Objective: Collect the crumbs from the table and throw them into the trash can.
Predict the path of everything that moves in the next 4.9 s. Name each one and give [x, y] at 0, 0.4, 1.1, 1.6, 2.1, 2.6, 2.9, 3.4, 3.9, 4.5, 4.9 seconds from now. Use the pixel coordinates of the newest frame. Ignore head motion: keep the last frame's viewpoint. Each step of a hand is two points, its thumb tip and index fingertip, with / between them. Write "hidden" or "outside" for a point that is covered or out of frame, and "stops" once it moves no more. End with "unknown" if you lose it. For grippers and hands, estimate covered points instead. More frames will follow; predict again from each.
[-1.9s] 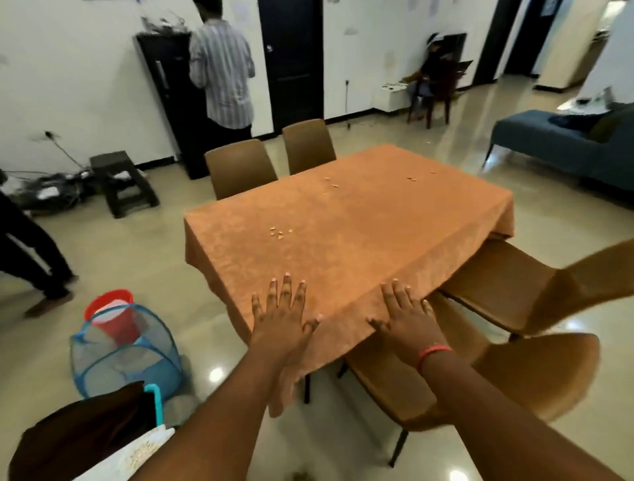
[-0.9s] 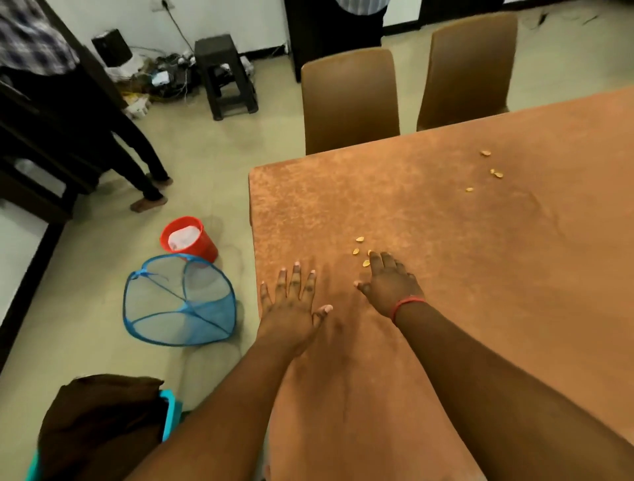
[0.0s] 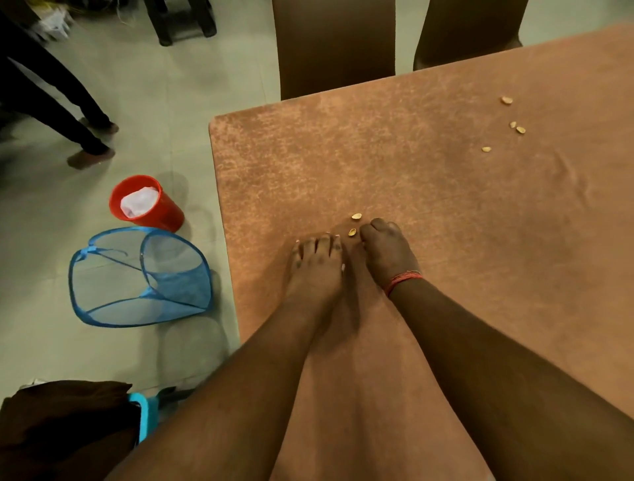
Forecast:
left hand: [342, 260]/[335, 232] [354, 232]/[354, 218] [355, 222]/[352, 214] [363, 227]/[367, 216] [353, 221]/[352, 213] [360, 246]/[362, 239] [381, 269]/[394, 271] [526, 408]/[566, 446] outside unknown
right hand: [375, 241]/[362, 234] [370, 252]/[363, 236] [386, 249]/[381, 241] [383, 254]/[376, 236] [384, 255]/[375, 242] [391, 265]/[385, 255] [417, 281]/[403, 272] [546, 449]/[540, 424] outside unknown

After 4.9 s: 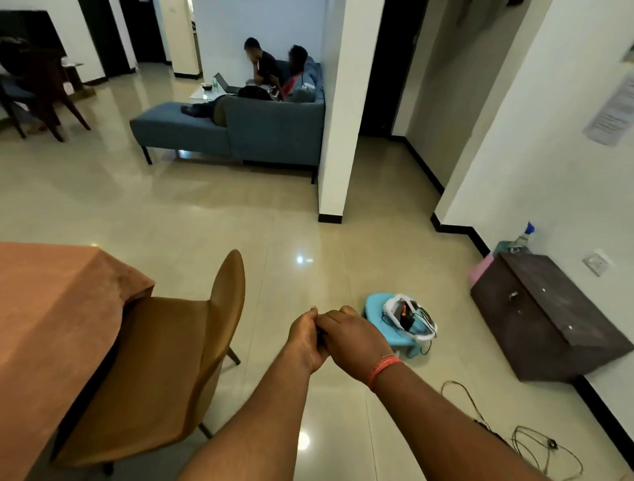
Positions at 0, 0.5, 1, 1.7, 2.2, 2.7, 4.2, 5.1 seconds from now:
left hand: [316, 309]/[337, 322] [288, 202]/[304, 208] [234, 159]/[244, 159] [87, 158]/[100, 156] outside outside outside outside
right hand: [331, 336]/[318, 329] [297, 205]/[290, 207] [246, 155]/[241, 156] [110, 143]/[105, 145] outside outside outside outside

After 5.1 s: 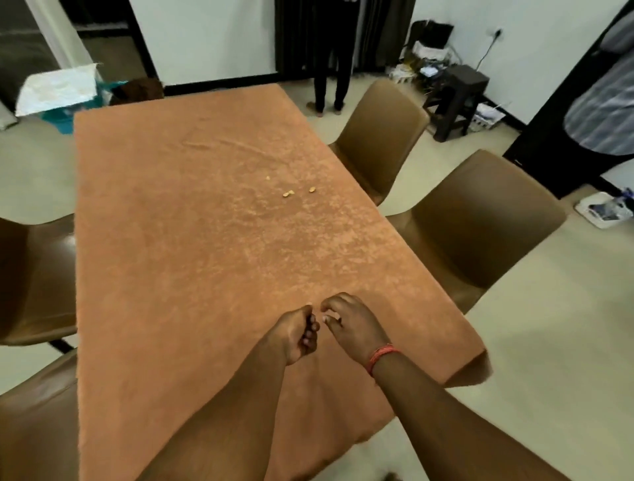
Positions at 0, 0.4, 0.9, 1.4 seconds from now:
left hand: [309, 310]/[312, 321] [426, 284]/[435, 299] [397, 250]/[410, 262] [332, 235]/[346, 251]
right hand: [325, 315]/[319, 309] [472, 306]/[467, 298] [448, 251]/[441, 246] [357, 197]/[351, 193]

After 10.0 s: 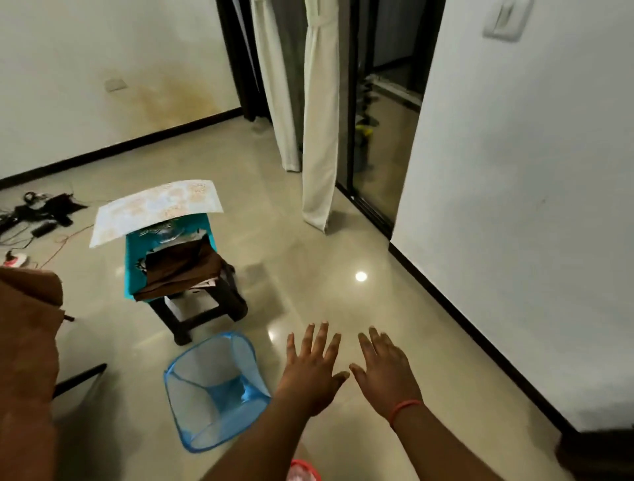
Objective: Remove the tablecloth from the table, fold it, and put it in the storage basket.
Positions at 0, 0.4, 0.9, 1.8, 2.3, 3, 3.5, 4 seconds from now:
orange tablecloth: [27, 377] [27, 377] [27, 377] [27, 377] [27, 377] [27, 377] [27, 377] outside
left hand: [348, 371]/[336, 330] [320, 270]/[301, 251] [232, 164]/[210, 157] [124, 213]/[96, 243] [83, 281]/[49, 311] outside outside outside
right hand: [352, 364]/[360, 332] [332, 267]/[335, 243] [246, 164]/[247, 154] [132, 209]/[114, 207] [83, 266]/[54, 273] outside outside outside

